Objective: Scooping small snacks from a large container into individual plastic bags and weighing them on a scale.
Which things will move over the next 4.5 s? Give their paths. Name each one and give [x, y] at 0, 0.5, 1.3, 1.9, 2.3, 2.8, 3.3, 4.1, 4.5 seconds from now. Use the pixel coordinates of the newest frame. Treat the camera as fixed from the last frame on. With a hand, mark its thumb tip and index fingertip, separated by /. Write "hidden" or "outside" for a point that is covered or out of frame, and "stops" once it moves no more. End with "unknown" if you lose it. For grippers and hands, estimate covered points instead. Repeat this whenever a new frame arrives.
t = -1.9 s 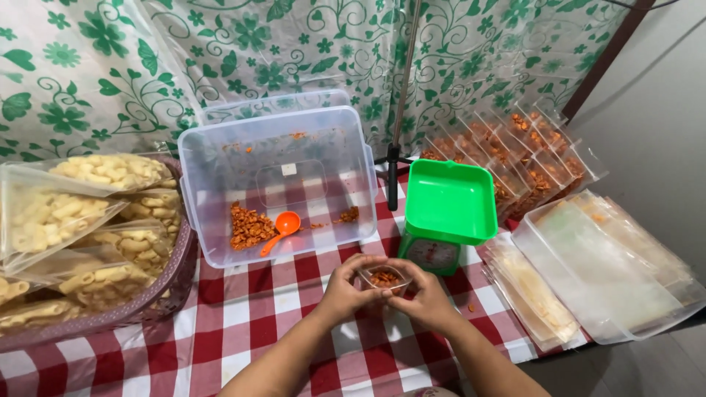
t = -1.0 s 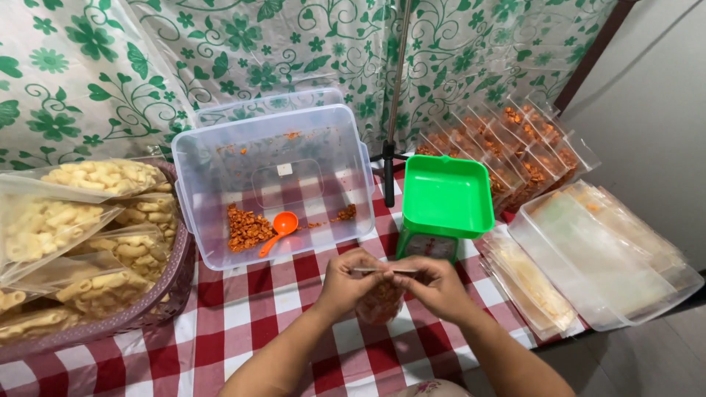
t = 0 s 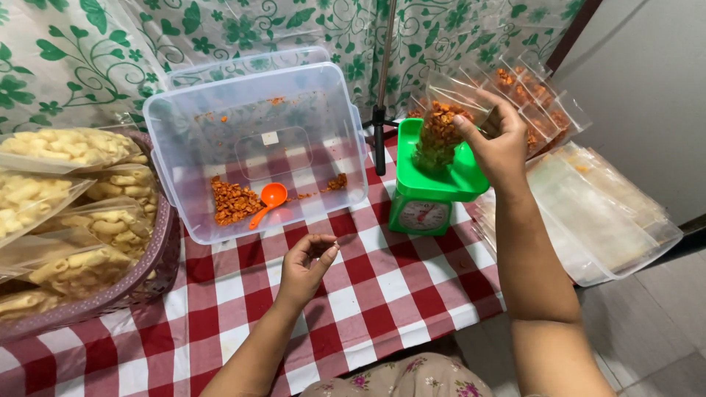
clear zip bag of orange snacks: [443, 128] [447, 126] [447, 126] [447, 126] [437, 174] [355, 273] stops
left hand: [336, 250]/[334, 238] [332, 251]/[332, 241] [327, 251]/[330, 243] [323, 249]/[325, 242] [325, 253]/[328, 244] [344, 269]/[345, 260] [342, 267]/[343, 264] stops
right hand: [459, 118]/[480, 89] [505, 200]/[521, 190] [441, 232]/[438, 250] [480, 116]/[535, 72] [479, 158]/[477, 160] [357, 268]/[358, 243] [354, 267]/[357, 251] [352, 269]/[359, 249] [353, 269]/[360, 255]

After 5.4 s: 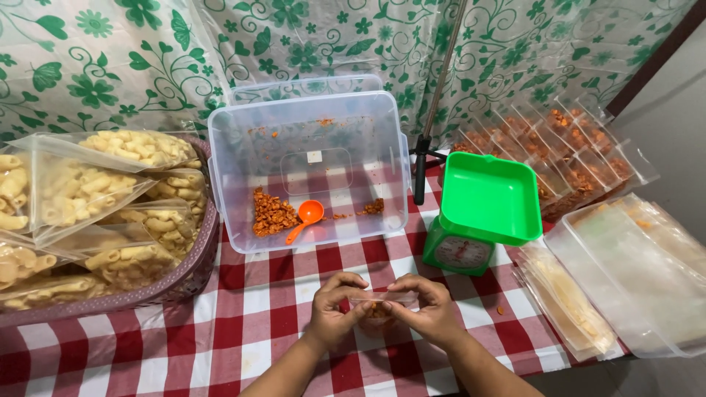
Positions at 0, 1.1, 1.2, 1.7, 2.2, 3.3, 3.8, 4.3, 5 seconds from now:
clear zip bag of orange snacks: [378, 310] [578, 320] [601, 310] [576, 222] [531, 214] [546, 226] stops
left hand: [368, 303]/[370, 297] [391, 288]/[396, 285] [398, 287]/[400, 284] [420, 289]/[423, 283] [416, 286]/[418, 281] [404, 289]/[406, 283] [368, 292]/[370, 283] [345, 284]/[346, 280] [352, 288]/[354, 278]
right hand: [386, 305]/[390, 293] [594, 304]/[606, 279] [622, 284]/[636, 264] [606, 193]/[618, 177] [552, 201]/[552, 192] [552, 245]/[558, 236] [393, 289]/[388, 284] [353, 294]/[346, 284] [356, 289]/[354, 280]

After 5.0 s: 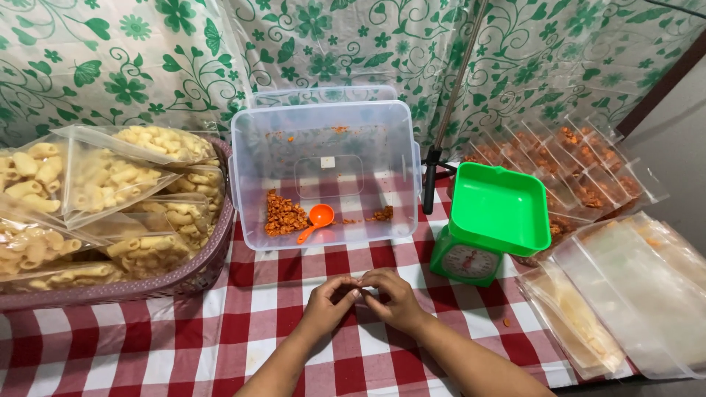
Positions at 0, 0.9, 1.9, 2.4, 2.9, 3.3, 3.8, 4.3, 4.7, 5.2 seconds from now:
large clear plastic container: [325, 174] [325, 174] [325, 174] [325, 174] [325, 174] [325, 174] [325, 174] [327, 175] [330, 189] [338, 243]
left hand: [358, 292]/[361, 284] [359, 294]/[363, 284] [363, 297]/[366, 287] [363, 297]/[367, 287] [363, 298]/[365, 289] [362, 295]/[366, 288] [342, 281]/[339, 272] [310, 255]/[300, 227] [311, 262]/[305, 249] [311, 293]/[308, 281]
right hand: [362, 294]/[361, 284] [363, 294]/[358, 283] [363, 292]/[363, 276] [364, 292]/[363, 269] [363, 293]/[360, 276] [364, 291]/[364, 274] [357, 292]/[357, 277] [357, 244]/[346, 220] [368, 251]/[357, 251] [373, 284]/[365, 279]

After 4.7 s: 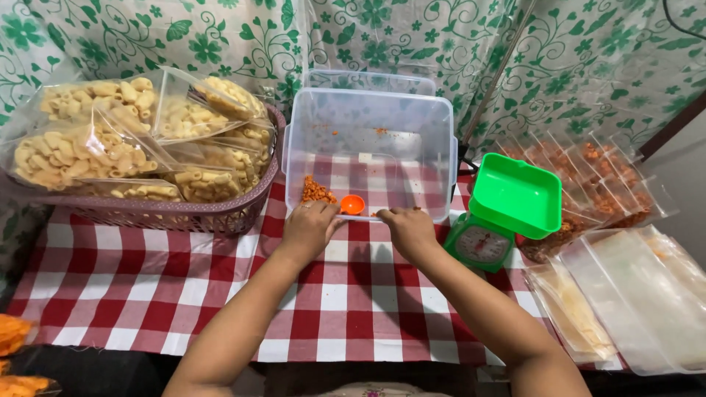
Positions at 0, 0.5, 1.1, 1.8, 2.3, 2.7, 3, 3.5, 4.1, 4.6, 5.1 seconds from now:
large clear plastic container: [368, 158] [371, 200] [371, 196] [371, 194] [372, 194] [373, 193] [375, 192] [375, 192] [375, 192] [370, 189] [368, 186]
orange plastic scoop: [351, 205] [351, 205] [351, 205] [300, 220] [311, 222] [313, 216] [331, 211] [341, 224] [353, 241] [320, 220] [336, 219]
left hand: [342, 219]/[338, 208] [343, 239]/[340, 231] [331, 228]/[315, 219] [298, 196]/[290, 192] [301, 203]/[297, 200] [306, 195]/[302, 195] [315, 179]/[317, 180] [375, 189]/[377, 180] [317, 191]/[306, 174] [297, 205]/[305, 174] [297, 206]/[305, 176]
right hand: [392, 220]/[383, 219] [395, 244]/[389, 240] [392, 237]/[385, 224] [390, 237]/[384, 227] [390, 238]/[382, 226] [390, 236]/[383, 226] [380, 243]/[380, 216] [377, 196]/[377, 163] [346, 208]/[346, 212] [316, 207]/[319, 215] [320, 197]/[320, 199]

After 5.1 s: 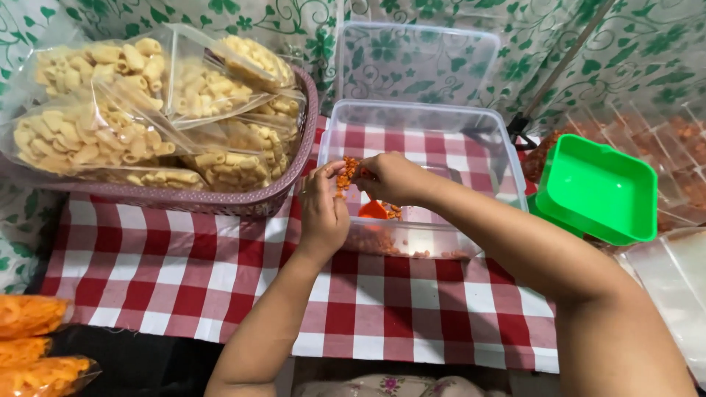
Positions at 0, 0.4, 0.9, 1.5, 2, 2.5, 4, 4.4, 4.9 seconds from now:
orange plastic scoop: [372, 206] [352, 192] [494, 157] [624, 204] [612, 202] stops
clear plastic container lid: [414, 71] [414, 71] [414, 71] [414, 71] [414, 71] [411, 70] [428, 138] [412, 158] [410, 163]
left hand: [334, 200]/[344, 166] [332, 201]/[344, 168] [330, 200]/[340, 169] [328, 201]/[340, 170] [328, 199]/[340, 171] [332, 202]/[342, 175] [362, 208]/[337, 172] [345, 217]/[342, 202] [343, 219]/[343, 208]
right hand: [357, 185]/[357, 186] [354, 190]/[349, 188] [535, 145]/[525, 135] [696, 217]/[690, 201] outside [449, 51]/[459, 4] [437, 172]/[417, 146] [402, 226]/[404, 183] [402, 231]/[404, 190]

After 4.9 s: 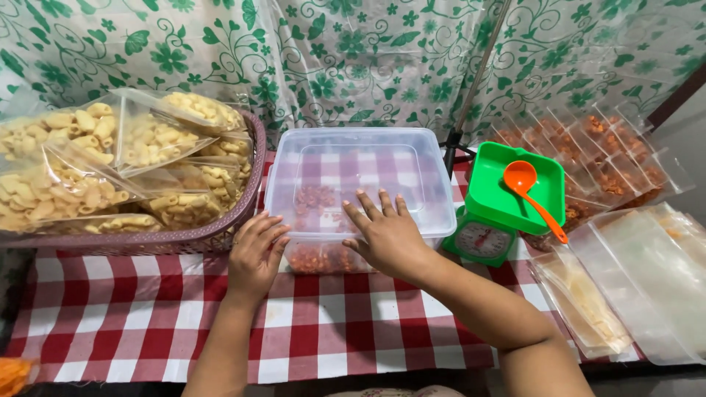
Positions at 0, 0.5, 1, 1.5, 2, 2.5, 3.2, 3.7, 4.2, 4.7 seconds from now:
right hand: [347, 242]/[347, 205] [345, 242]/[345, 207] [346, 242]/[346, 206] [344, 243]/[346, 206] [345, 245]/[343, 207] [375, 230]/[336, 203] [371, 232]/[343, 205] [390, 240]/[384, 202] [419, 234]/[412, 215] [418, 234]/[415, 215]

